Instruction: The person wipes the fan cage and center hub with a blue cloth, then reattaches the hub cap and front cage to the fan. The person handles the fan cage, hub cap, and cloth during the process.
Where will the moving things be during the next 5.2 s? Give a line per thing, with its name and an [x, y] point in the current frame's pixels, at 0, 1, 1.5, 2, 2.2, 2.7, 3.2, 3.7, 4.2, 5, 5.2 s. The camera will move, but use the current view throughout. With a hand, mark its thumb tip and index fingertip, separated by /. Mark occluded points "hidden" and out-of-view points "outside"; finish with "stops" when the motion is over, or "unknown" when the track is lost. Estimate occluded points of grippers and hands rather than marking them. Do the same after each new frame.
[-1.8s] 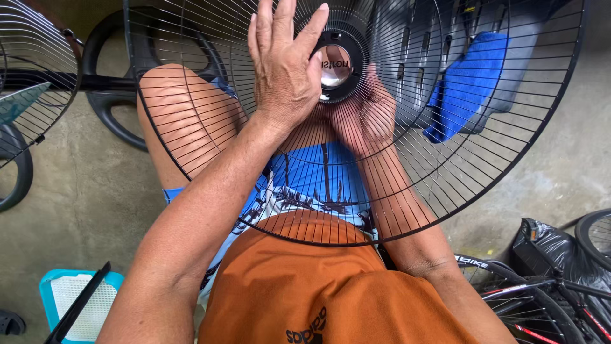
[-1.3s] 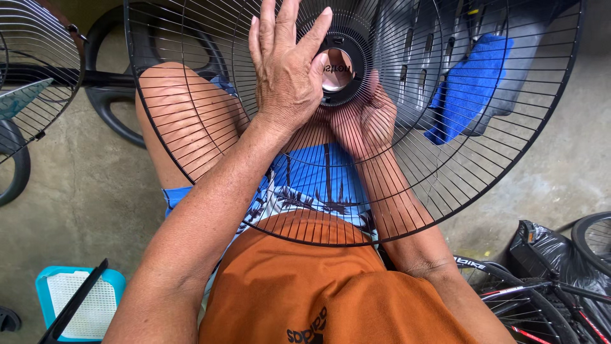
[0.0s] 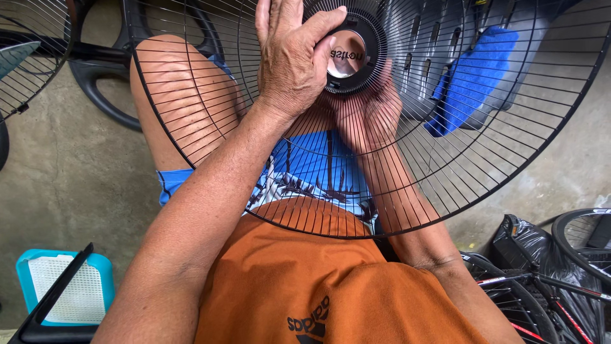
black wire front fan cage: [353, 61] [332, 47] [328, 46] [327, 48] [328, 44] [327, 51] [332, 59] [331, 56] [420, 77] [312, 59] [243, 78]
left hand: [332, 38]/[339, 13] [304, 31]/[307, 10] [307, 27]/[307, 26] [309, 26]/[307, 25] [303, 29]/[302, 11] [313, 22]/[308, 14] [318, 33]/[315, 24] [381, 172]/[376, 102] [379, 289]/[435, 267] outside/[218, 341] outside
right hand: [389, 62]/[355, 44] [354, 45]/[341, 24] [353, 45]/[338, 24] [354, 47]/[334, 26] [381, 52]/[329, 35] [391, 61]/[333, 42] [409, 55]/[351, 26] [421, 44]/[355, 13] [461, 32]/outside [440, 8]/outside [442, 20]/outside

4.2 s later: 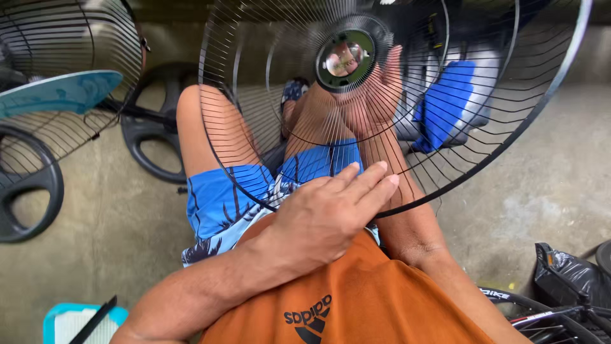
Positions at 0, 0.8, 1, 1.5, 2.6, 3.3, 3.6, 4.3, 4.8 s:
black wire front fan cage: [363, 67] [294, 63] [252, 69] [102, 94] [78, 121] [271, 76] [275, 55] [13, 68] outside
left hand: [355, 211]/[388, 178] [236, 247]/[239, 188] [135, 285]/[137, 238] outside outside [17, 289]/[59, 287] [40, 229]/[65, 241] outside outside
right hand: [394, 48]/[350, 25] [383, 41]/[373, 24] [383, 45]/[353, 32] [324, 68]/[291, 32] [296, 34]/[259, 14] outside outside [226, 22]/[207, 3] [182, 48]/[175, 24]

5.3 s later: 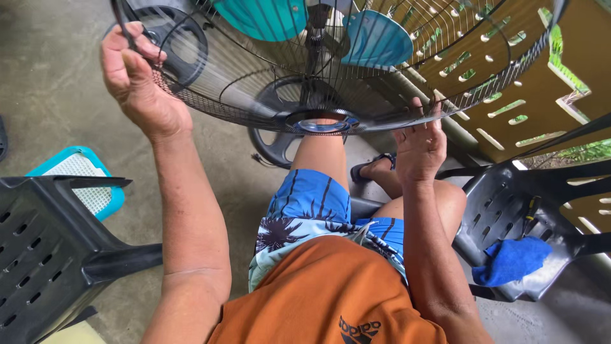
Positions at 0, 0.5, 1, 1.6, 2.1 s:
black wire front fan cage: [327, 76] [322, 97] [331, 89] [347, 99] [377, 121]
left hand: [129, 59]/[131, 28] [112, 70]/[97, 29] [124, 72]/[119, 16] [131, 25]/[146, 12] [292, 48]/[244, 19]
right hand: [439, 126]/[436, 96] [469, 124]/[447, 86] [473, 128]/[455, 97] [472, 134]/[443, 121] [517, 129]/[500, 117]

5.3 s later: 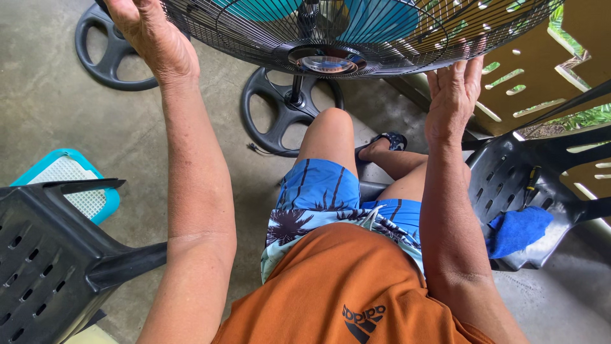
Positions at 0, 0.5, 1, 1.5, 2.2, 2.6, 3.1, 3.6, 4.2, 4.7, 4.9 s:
black wire front fan cage: [329, 40] [332, 39] [330, 36] [331, 19] outside outside outside outside outside outside outside
right hand: [463, 63]/[478, 40] [465, 65]/[482, 41] [463, 60]/[480, 38] [459, 56]/[474, 33] [459, 46]/[472, 19] [465, 46]/[476, 24] [487, 38]/[491, 14] [492, 30]/[487, 10] [496, 27]/[482, 22] [494, 31]/[479, 24] [493, 36]/[479, 23]

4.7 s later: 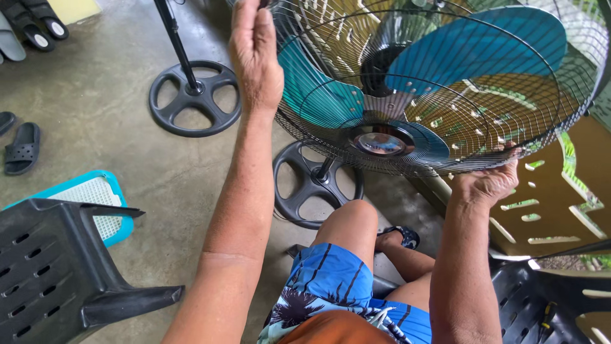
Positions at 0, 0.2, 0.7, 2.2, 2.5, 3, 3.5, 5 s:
black wire front fan cage: [415, 96] [413, 94] [411, 94] [414, 93] [415, 90] [409, 79] [403, 75] [389, 108]
left hand: [262, 15]/outside [264, 1]/outside outside [318, 29]/outside [320, 20]/outside outside outside [580, 41]/outside
right hand: [521, 147]/[508, 138] [520, 151]/[508, 137] [518, 153]/[508, 141] [512, 155]/[502, 142] [514, 152]/[505, 144] [500, 147]/[497, 140] [495, 148]/[493, 141] [492, 150]/[489, 145]

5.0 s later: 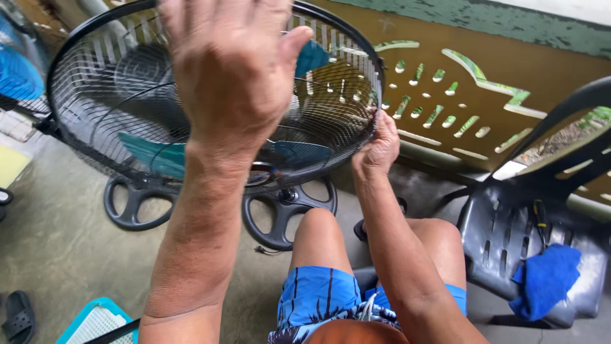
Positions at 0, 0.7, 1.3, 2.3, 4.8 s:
black wire front fan cage: [272, 129] [213, 101] [230, 104] [232, 100] [195, 132]
left hand: [311, 42]/outside [361, 35]/[357, 27] [357, 33]/[355, 25] [361, 26]/[355, 25] [392, 131]/[396, 122]
right hand: [382, 114]/[377, 111] [380, 113]/[375, 107] [335, 135]/[391, 58] [387, 59]/[389, 40] [357, 131]/[352, 131]

